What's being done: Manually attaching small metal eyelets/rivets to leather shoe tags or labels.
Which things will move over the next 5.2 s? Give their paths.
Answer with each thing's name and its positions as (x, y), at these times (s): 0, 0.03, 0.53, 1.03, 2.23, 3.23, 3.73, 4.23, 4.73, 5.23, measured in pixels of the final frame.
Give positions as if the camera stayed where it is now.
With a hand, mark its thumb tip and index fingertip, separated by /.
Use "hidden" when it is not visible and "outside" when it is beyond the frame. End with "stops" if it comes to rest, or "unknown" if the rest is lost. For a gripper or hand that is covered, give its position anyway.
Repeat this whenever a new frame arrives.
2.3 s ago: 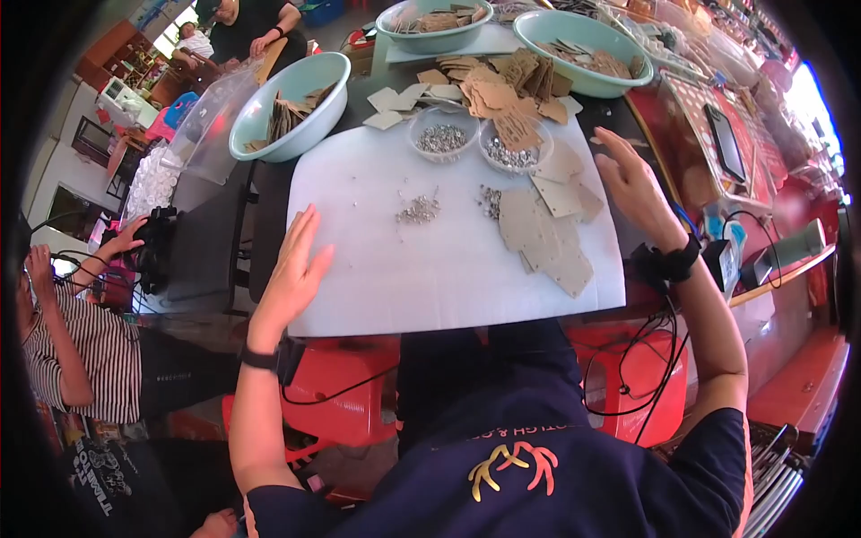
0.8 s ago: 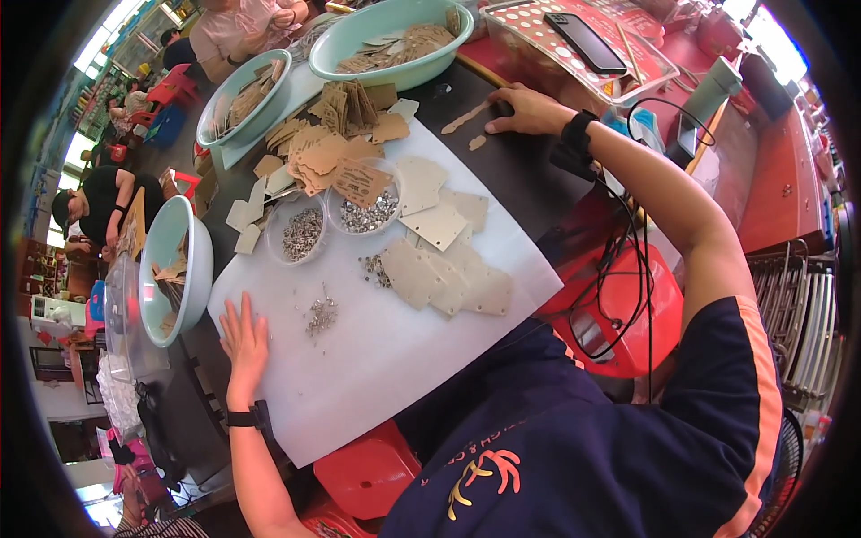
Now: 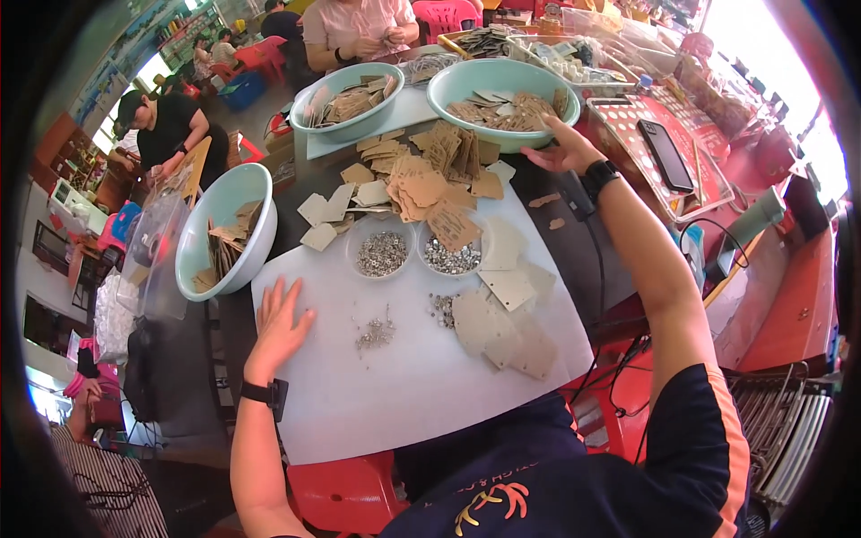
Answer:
left hand: (312, 315)/(300, 281) (313, 314)/(302, 279) (316, 309)/(304, 278) (324, 245)/(324, 224) (384, 167)/(387, 167) (304, 317)/(307, 293) (365, 347)/(372, 325) (340, 292)/(344, 284) (349, 265)/(349, 276) (302, 303)/(307, 307)
right hand: (539, 117)/(534, 127) (538, 119)/(533, 125) (526, 110)/(519, 117) (531, 129)/(532, 147) (510, 187)/(513, 175) (523, 177)/(524, 168) (479, 219)/(480, 219) (485, 212)/(484, 213) (476, 222)/(474, 222) (462, 187)/(458, 160)

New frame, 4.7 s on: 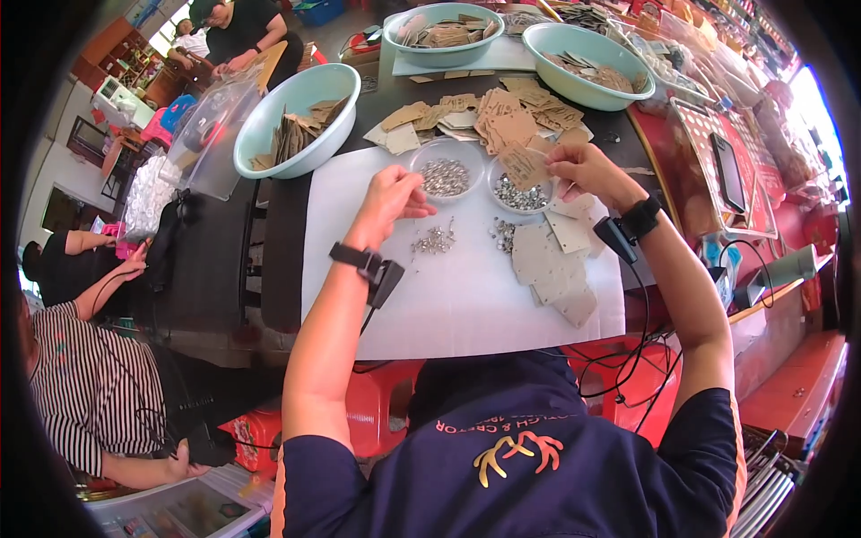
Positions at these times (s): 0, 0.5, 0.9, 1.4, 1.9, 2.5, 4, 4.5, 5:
bunch of brown leather tags: (504, 125) (501, 117) (498, 123) (506, 136) (509, 141) (542, 114) (506, 158) (505, 131) (497, 137)
left hand: (423, 174)/(418, 185) (366, 198)/(367, 206) (369, 216)/(374, 215) (379, 219)/(387, 220) (381, 220)/(389, 224) (390, 223)/(399, 222) (378, 181)/(396, 176) (445, 195)/(457, 193) (438, 198)/(451, 196)
right hand: (552, 168)/(548, 168) (545, 134)/(546, 110) (513, 143)/(495, 83) (536, 147)/(540, 135) (531, 155)/(515, 134) (559, 111)/(553, 106) (505, 161)/(509, 141) (501, 116)/(508, 120) (503, 137)/(498, 127)

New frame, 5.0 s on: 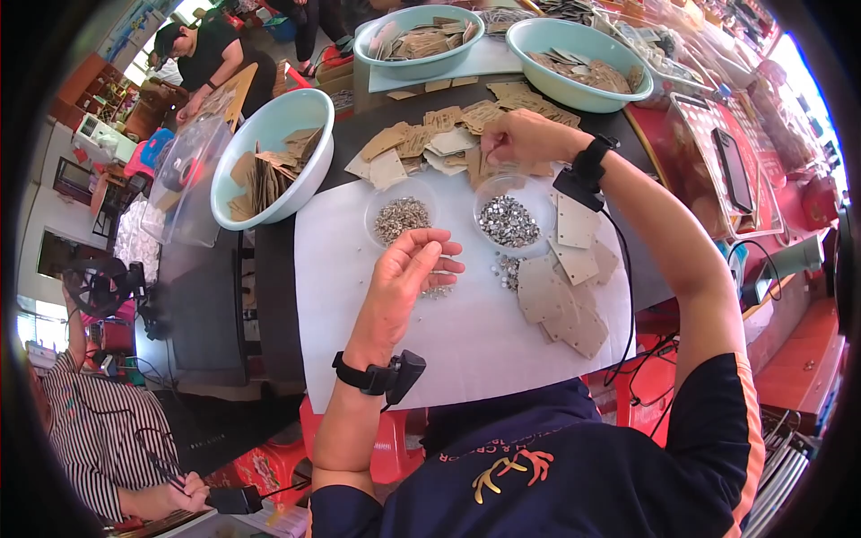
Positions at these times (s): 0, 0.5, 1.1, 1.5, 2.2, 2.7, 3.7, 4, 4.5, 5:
bunch of brown leather tags: (490, 159) (470, 192) (271, 176) (271, 176) (271, 176) (271, 176) (271, 176) (271, 176) (271, 176) hidden
stack of brown printed leather tags: (517, 97) (517, 97) (517, 97) (517, 97) (518, 100) (516, 99) (532, 100) (458, 187) (368, 208) (257, 178)
left hand: (433, 244)/(447, 237) (459, 217)/(455, 197) (246, 188)/(271, 181) (291, 202)/(310, 185) (336, 205)/(352, 194) (360, 205)/(372, 199) (393, 195)/(406, 187) (409, 156)/(473, 162) (325, 182)/(351, 170) (222, 184)/(258, 164)
right hand: (496, 156)/(489, 145) (487, 172)/(470, 167) (562, 142)/(546, 103) (563, 146)/(534, 105) (541, 136)/(531, 107) (535, 126)/(519, 102) (567, 124)/(541, 85) (520, 189)/(475, 152) (487, 213)/(431, 159) (520, 132)/(508, 93)

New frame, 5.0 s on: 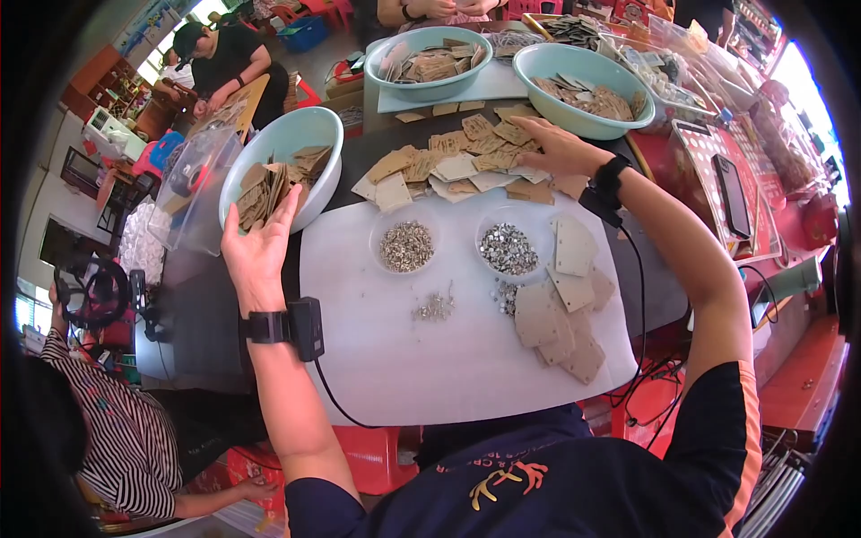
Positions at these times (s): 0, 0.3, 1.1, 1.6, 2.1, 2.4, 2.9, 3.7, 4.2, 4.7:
handful of tan printed leather tags: (495, 151) (495, 151) (495, 151) (493, 157) (497, 156) (504, 157) (509, 160) (521, 151) (521, 168) (512, 175)
left hand: (232, 199)/(267, 180) (243, 208)/(266, 202) (306, 242)/(323, 229) (346, 229)/(362, 218) (369, 220)/(383, 212) (366, 223)/(380, 215) (368, 223)/(381, 215) (376, 220)/(387, 214) (360, 234)/(372, 226) (326, 262)/(333, 252)
right hand: (522, 159)/(512, 119) (503, 173)/(492, 118) (476, 130)/(495, 112) (472, 164)/(469, 122) (482, 142)/(488, 131) (499, 154)/(505, 138) (501, 161)/(504, 145) (533, 156)/(522, 143) (535, 173)/(522, 157) (532, 180)/(516, 155)

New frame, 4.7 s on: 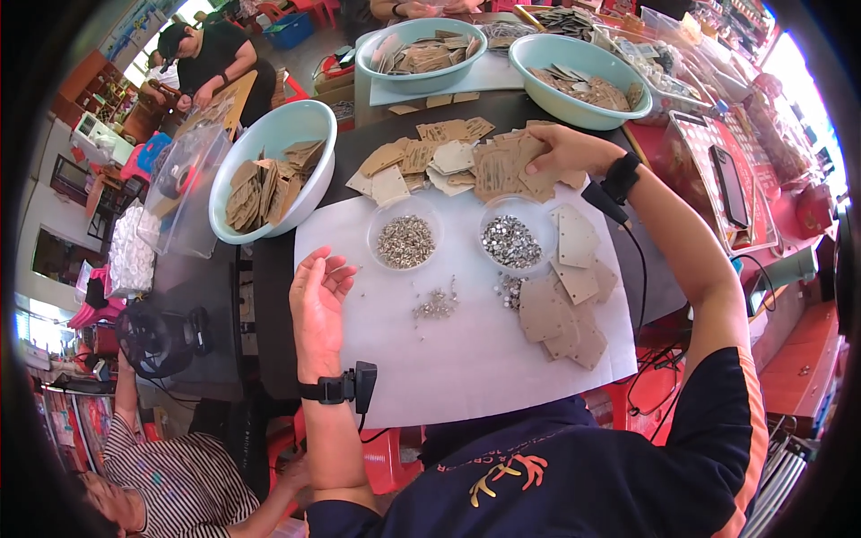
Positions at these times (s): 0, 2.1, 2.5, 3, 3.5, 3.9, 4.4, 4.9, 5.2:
clear bowl of silver rivet caps: (513, 238) (513, 238) (514, 236) (535, 204) (640, 195) (623, 178) (620, 175) stops
clear bowl of small metal rivets: (405, 237) (405, 237) (405, 237) (402, 238) (390, 244) (384, 263) (397, 265) (620, 253) (641, 239)
left hand: (322, 260)/(329, 249) (328, 263)/(336, 258) (345, 253)/(350, 246) (371, 242)/(366, 236) (352, 247)/(347, 239) (353, 266)/(347, 252) (355, 271)/(350, 258) (590, 242)/(577, 224) (625, 239)/(610, 220)
right hand: (533, 170)/(515, 145) (495, 155)/(509, 155) (537, 219)/(539, 222) (556, 181)/(555, 190) (648, 173)/(651, 181) (634, 166)/(633, 170) (634, 161)/(633, 161) (643, 152)/(646, 154) (680, 133)/(676, 135)

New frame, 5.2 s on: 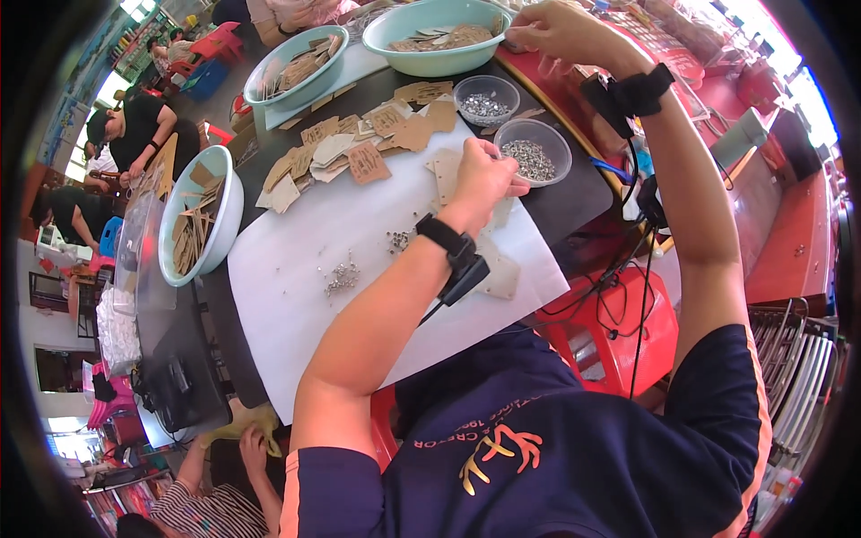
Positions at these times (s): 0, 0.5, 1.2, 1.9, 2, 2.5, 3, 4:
leather tag with grey back and punched holes: hidden hidden (459, 244) (464, 210) (462, 209) (462, 210) (468, 224) (374, 312)
left hand: (515, 161)/(496, 149) (457, 210)/(466, 197) (377, 311)/(380, 295) (459, 260)/(451, 226) (457, 259)/(457, 230) (407, 280)/(403, 252) (418, 308)/(422, 292) (333, 308)/(354, 266)
right hand: (519, 34)/(525, 40) (487, 157)/(506, 163) (481, 280)/(453, 245) (488, 236)/(472, 212) (488, 234)/(474, 209) (479, 239)/(475, 210) (498, 218)/(487, 202) (429, 286)/(394, 284)

